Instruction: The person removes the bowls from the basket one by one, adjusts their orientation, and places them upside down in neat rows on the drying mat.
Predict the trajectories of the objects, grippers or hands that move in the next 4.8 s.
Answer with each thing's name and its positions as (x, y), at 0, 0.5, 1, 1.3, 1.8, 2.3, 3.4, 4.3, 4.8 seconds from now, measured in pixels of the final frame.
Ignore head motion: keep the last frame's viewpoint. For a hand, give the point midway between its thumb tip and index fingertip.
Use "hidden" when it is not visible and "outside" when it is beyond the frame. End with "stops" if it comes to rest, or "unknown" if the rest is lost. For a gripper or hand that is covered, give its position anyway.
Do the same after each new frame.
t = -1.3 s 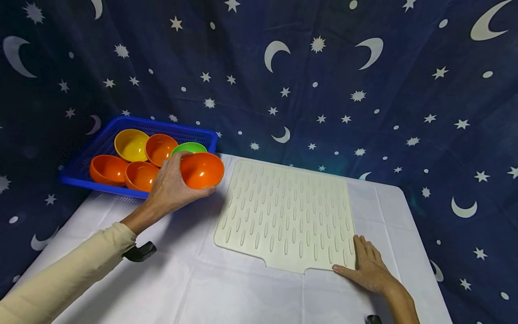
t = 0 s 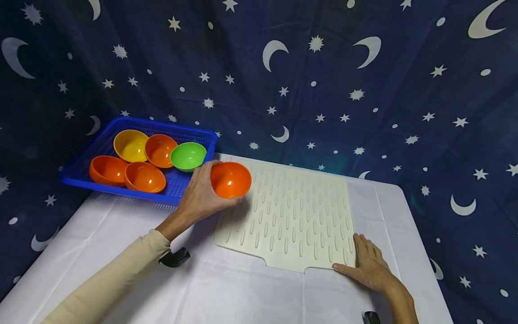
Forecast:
orange plastic bowl: (231, 180) (239, 185) (251, 188) (256, 188) (266, 190) (279, 193) (301, 201) (306, 197) (313, 190)
left hand: (231, 179) (241, 186) (252, 188) (257, 188) (267, 190) (280, 194) (302, 203) (301, 191) (305, 188)
right hand: (349, 251) (349, 251) (348, 251) (348, 250) (348, 251) (346, 247) (316, 205) (329, 200) (334, 195)

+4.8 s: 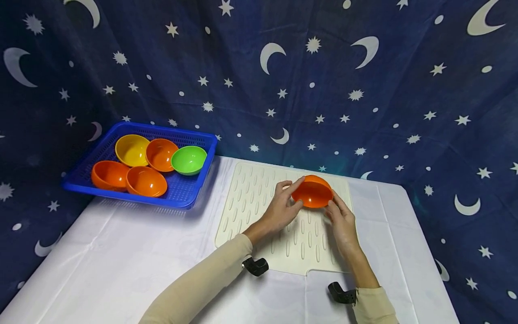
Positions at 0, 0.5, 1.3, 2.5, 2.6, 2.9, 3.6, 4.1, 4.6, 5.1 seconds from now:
orange plastic bowl: (312, 192) (324, 183) (330, 180) (332, 191) stops
left hand: (305, 190) (315, 187) (319, 186) (325, 203) (325, 203) (321, 199) (307, 212) (292, 229) (262, 234) (232, 229)
right hand: (334, 196) (345, 192) (349, 187) (354, 192) (354, 192) (357, 192) (351, 233) (350, 256) (352, 260) (353, 256)

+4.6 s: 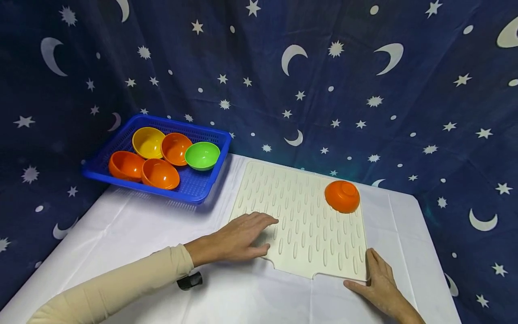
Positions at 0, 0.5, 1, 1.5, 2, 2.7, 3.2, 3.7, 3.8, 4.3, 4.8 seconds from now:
orange plastic bowl: (160, 175) (160, 175) (160, 175) (160, 175) (160, 175) (166, 174) (164, 173) (162, 171) (161, 170) (162, 164) (163, 160)
left hand: (275, 234) (245, 227) (220, 206) (195, 179) (168, 162) (164, 172) unknown

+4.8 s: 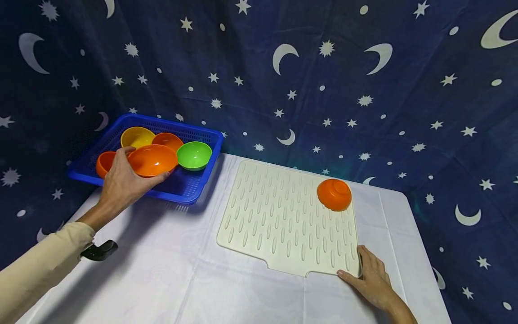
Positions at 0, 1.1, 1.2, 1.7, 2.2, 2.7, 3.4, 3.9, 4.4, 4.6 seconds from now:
orange plastic bowl: (153, 161) (198, 165) (205, 168) (224, 177) (245, 188) (258, 200) (271, 198) (285, 184) (294, 171) (299, 170)
left hand: (148, 160) (194, 168) (199, 170) (221, 177) (240, 184) (256, 201) (266, 195) (274, 182) (282, 177) (285, 180)
right hand: (353, 260) (351, 261) (351, 260) (351, 258) (321, 230) (285, 219) (290, 204) (305, 188) (311, 183) (313, 186)

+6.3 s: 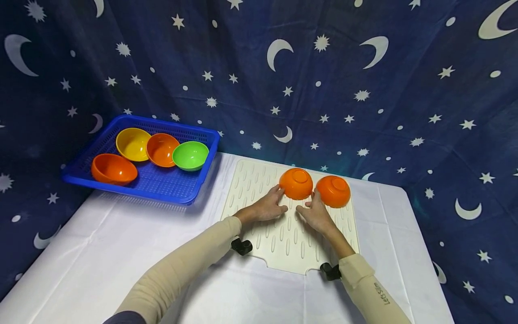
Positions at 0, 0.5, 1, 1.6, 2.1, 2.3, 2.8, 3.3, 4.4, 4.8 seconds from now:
left hand: (288, 197) (287, 200) (275, 209) (255, 226) (221, 221) (209, 215) (173, 193) (127, 165) (113, 169) (114, 168)
right hand: (309, 197) (306, 203) (316, 221) (335, 241) (347, 255) stops

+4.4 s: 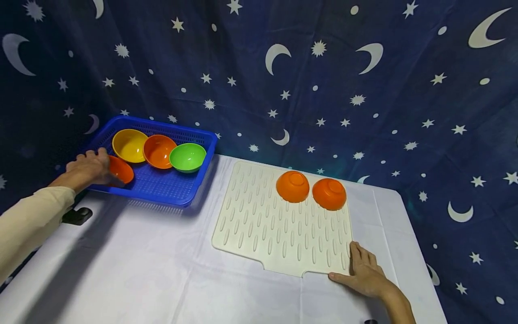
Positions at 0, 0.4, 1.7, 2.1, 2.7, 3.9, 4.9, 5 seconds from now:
orange plastic bowl: (117, 171) (117, 172) hidden hidden (122, 163) (156, 164) (198, 175) (207, 181)

